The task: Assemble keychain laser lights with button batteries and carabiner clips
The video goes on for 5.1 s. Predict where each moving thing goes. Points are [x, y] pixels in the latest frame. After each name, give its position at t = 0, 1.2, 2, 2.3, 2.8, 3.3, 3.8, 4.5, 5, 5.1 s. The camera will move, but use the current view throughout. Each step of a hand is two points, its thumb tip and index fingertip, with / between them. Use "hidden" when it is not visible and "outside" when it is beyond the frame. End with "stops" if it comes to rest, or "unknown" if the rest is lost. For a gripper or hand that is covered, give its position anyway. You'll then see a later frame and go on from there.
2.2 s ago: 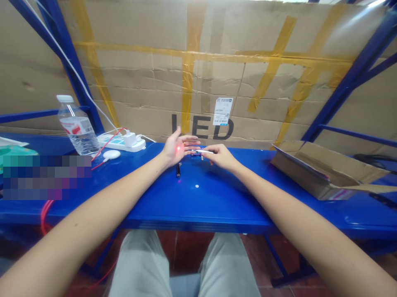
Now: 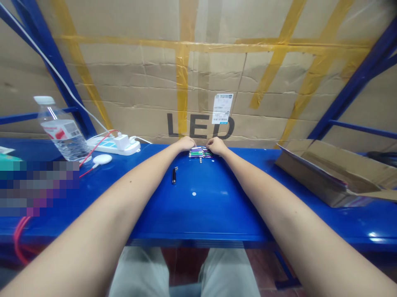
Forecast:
black keychain laser light: [174, 175] [174, 175] [173, 175] [189, 176] [194, 176] [194, 176] [194, 176] [206, 173] [208, 161] [208, 160]
left hand: [192, 146]/[197, 149] [192, 146]/[197, 148] [180, 172]/[177, 171] [191, 170]/[192, 170] [194, 158]/[200, 162] [188, 163]/[200, 163] [186, 165]/[194, 167] [187, 171]/[189, 173] [201, 157]/[205, 157] [205, 158]/[208, 159]
right hand: [208, 147]/[205, 148] [226, 145]/[222, 143] [218, 157]/[220, 162] [214, 161]/[215, 164] [219, 162]/[214, 165] [218, 162]/[214, 165] [215, 161]/[213, 164] [211, 182]/[211, 181] [212, 168]/[207, 163] [212, 167]/[208, 161]

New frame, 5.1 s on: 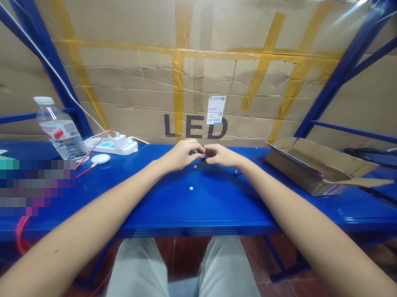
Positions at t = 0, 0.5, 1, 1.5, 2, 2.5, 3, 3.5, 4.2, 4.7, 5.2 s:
silver button battery: hidden hidden hidden hidden hidden hidden hidden hidden [185, 163] [185, 163] [197, 154]
left hand: [201, 154]/[204, 155] [202, 154]/[205, 154] [198, 154]/[204, 155] [200, 155]/[205, 150] [190, 149]/[194, 149] [183, 162]/[188, 164] [187, 164]/[184, 165] [185, 164]/[181, 165] [182, 165]/[182, 165] [183, 165]/[182, 165] [197, 156]/[197, 157]
right hand: [208, 163]/[203, 158] [206, 159]/[203, 155] [205, 158]/[204, 152] [204, 153]/[206, 149] [206, 154]/[205, 151] [203, 163]/[201, 158] [200, 162]/[199, 159] [200, 162]/[200, 159] [204, 168]/[198, 165] stops

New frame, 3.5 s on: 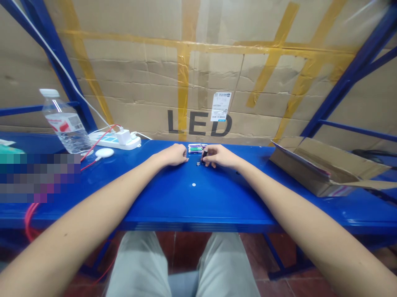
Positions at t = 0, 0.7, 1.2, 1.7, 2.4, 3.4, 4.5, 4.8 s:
black keychain laser light: [203, 154] [206, 159] [205, 159] [204, 157] [204, 156] [202, 152] [188, 146] [197, 149]
small metal end cap: [198, 163] [198, 163] [198, 163] [198, 163] [198, 163] [198, 163] [198, 163] [204, 146]
silver button battery: hidden [188, 159] [188, 159] [200, 151] hidden hidden hidden hidden
left hand: [187, 161]/[184, 161] [185, 161]/[185, 162] [186, 161]/[185, 161] [200, 153]/[200, 154] [203, 154]/[205, 156] [198, 151]/[199, 152] [190, 139]/[192, 137] [198, 149]/[201, 147]
right hand: [203, 159]/[203, 156] [206, 165]/[201, 161] [207, 164]/[202, 161] [207, 163]/[201, 159] [207, 162]/[200, 160] [205, 162]/[201, 159] [199, 164]/[198, 165] [204, 146]/[205, 147]

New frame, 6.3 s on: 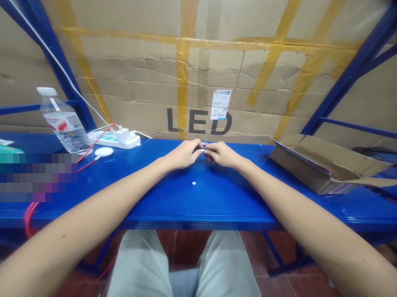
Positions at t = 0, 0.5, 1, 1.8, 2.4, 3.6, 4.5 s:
black carabiner clip: hidden hidden hidden [239, 170] [239, 170] [213, 153] [206, 148]
right hand: [204, 152]/[208, 158] [203, 150]/[208, 156] [206, 152]/[211, 158] [206, 153]/[212, 160] [205, 154]/[211, 158] [216, 160]/[209, 157] [204, 150]/[206, 149]

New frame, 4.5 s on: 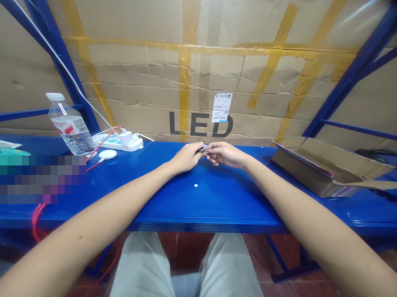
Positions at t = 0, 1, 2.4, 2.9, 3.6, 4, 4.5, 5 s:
black carabiner clip: [208, 151] [206, 149] [209, 149] [209, 147] [212, 159] hidden hidden hidden
left hand: [205, 154]/[203, 156] [203, 150]/[199, 152] [204, 153]/[204, 155] [201, 149]/[205, 149] [203, 148]/[203, 147] [193, 128]/[204, 137] [180, 125]/[198, 135] [180, 124]/[199, 136]
right hand: [206, 152]/[208, 152] [201, 148]/[209, 150] [209, 148]/[209, 152] [211, 145]/[211, 149] [207, 151]/[203, 155] stops

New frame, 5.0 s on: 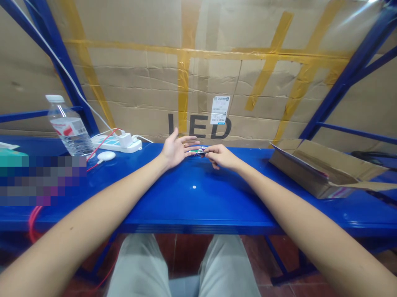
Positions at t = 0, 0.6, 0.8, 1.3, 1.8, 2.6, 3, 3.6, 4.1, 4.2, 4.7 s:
black keychain laser light: [203, 153] [203, 154] [204, 153] [204, 153] [204, 153] [204, 153] [204, 153] [201, 162] stops
left hand: [179, 126]/[198, 138] [179, 126]/[198, 139] [179, 126]/[198, 138] [179, 126]/[198, 138] [179, 126]/[198, 139] [179, 127]/[199, 139] [192, 134]/[200, 144] [196, 162]/[196, 161] [193, 165]/[195, 164] stops
right hand: [204, 156]/[202, 159] [205, 155]/[200, 157] [205, 155]/[199, 157] [205, 155]/[200, 157] [205, 156]/[199, 156] [205, 155]/[200, 155] [205, 155]/[201, 155] [211, 165]/[207, 159] [214, 167]/[210, 164] stops

